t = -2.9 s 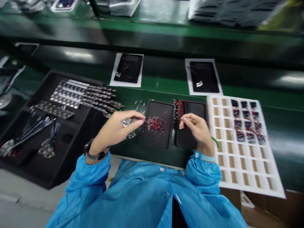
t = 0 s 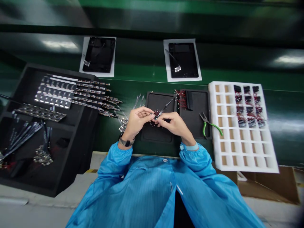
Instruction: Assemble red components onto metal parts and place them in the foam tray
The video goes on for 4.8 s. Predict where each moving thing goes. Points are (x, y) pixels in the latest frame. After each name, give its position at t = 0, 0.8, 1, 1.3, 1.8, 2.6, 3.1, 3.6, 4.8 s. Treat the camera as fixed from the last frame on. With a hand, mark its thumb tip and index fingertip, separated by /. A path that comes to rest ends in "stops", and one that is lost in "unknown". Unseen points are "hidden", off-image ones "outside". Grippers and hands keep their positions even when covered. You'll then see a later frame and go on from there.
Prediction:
flex cable with small metal board: (159, 115) (159, 116) (159, 116) (159, 116) (160, 117) (150, 111) (136, 111) (140, 107) (159, 126)
left hand: (156, 116)/(153, 113) (157, 118)/(154, 115) (157, 117)/(154, 115) (157, 117)/(154, 114) (158, 120)/(154, 116) (145, 114)/(140, 111) (130, 113)/(127, 110) (134, 107)/(133, 106) (157, 126)/(158, 126)
right hand: (156, 120)/(155, 124) (157, 121)/(156, 125) (158, 122)/(155, 125) (157, 121)/(157, 123) (158, 124)/(157, 125) (164, 118)/(161, 117) (157, 124)/(156, 127) (160, 117)/(160, 118) (158, 127)/(159, 129)

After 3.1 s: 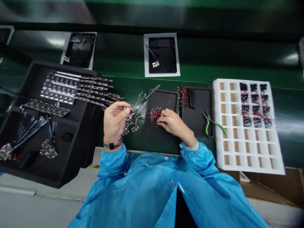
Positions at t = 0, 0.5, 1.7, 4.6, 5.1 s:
flex cable with small metal board: (137, 106) (142, 103) (160, 123) hidden (279, 69)
left hand: (131, 109)/(129, 106) (135, 104)/(135, 103) (159, 123)/(160, 123) (276, 29)/(262, 35) (132, 134)/(125, 125)
right hand: (158, 122)/(158, 124) (162, 114)/(162, 115) (160, 125)/(160, 126) (200, 103)/(193, 103) unknown

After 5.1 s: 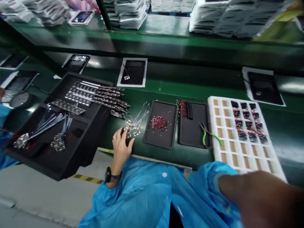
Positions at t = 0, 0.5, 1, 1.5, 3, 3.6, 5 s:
flex cable with small metal board: hidden hidden hidden (133, 123) (153, 117) (155, 119) (155, 122)
left hand: (132, 138)/(128, 129) (135, 134)/(135, 130) (137, 134)/(137, 133) (133, 128)/(133, 130) (154, 123)/(155, 125) (155, 122)/(154, 120) (155, 123)/(155, 122)

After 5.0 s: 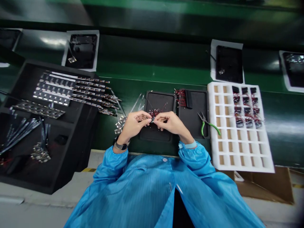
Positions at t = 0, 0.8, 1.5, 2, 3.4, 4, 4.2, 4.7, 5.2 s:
flex cable with small metal board: (152, 118) (151, 118) (152, 120) (150, 119) (134, 114) (145, 116) (149, 118) stops
left hand: (152, 120)/(152, 118) (152, 120)/(150, 118) (154, 124)/(151, 121) (150, 121)/(148, 119) (129, 115)/(125, 106) (141, 119)/(143, 117) (147, 122)/(148, 120) (149, 124)/(150, 123) (150, 123)/(151, 123)

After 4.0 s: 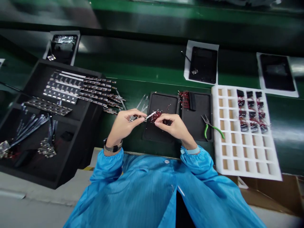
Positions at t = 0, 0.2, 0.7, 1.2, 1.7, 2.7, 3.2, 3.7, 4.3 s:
flex cable with small metal board: (148, 117) (152, 119) (151, 121) (151, 120) (145, 123) (163, 87) (236, 71) (230, 80) (230, 80)
left hand: (145, 119)/(147, 117) (150, 122)/(152, 120) (152, 125)/(153, 124) (153, 123)/(154, 123) (155, 127)/(153, 126) (200, 91)/(198, 87) (276, 66)/(283, 66) (256, 76)/(253, 76) (142, 115)/(140, 114)
right hand: (155, 123)/(155, 124) (154, 125)/(154, 126) (154, 127)/(154, 128) (155, 125)/(154, 127) (155, 129)/(154, 129) (186, 109)/(182, 105) (187, 109)/(182, 107) (187, 110)/(183, 110) (193, 110)/(193, 108)

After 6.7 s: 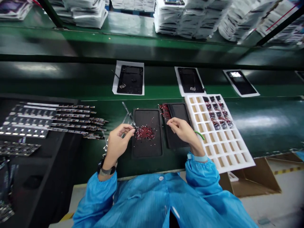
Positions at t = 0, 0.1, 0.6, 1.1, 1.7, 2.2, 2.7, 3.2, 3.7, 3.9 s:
flex cable with small metal board: (133, 123) (136, 125) (151, 127) (151, 129) (151, 130) (151, 131) (151, 135) (150, 135) (115, 124) (120, 124)
left hand: (134, 129)/(133, 129) (137, 130)/(135, 129) (150, 132)/(154, 133) (152, 133)/(154, 135) (150, 133)/(148, 130) (152, 134)/(148, 132) (151, 137)/(148, 134) (150, 137)/(147, 134) (114, 126)/(110, 124) (118, 128)/(114, 124)
right hand: (167, 123)/(167, 126) (166, 125)/(165, 127) (158, 130)/(159, 129) (155, 133)/(155, 134) (154, 135)/(155, 137) (153, 136)/(154, 138) (151, 139)/(152, 140) (150, 138)/(152, 139) (151, 141)/(154, 140) (152, 142)/(153, 143)

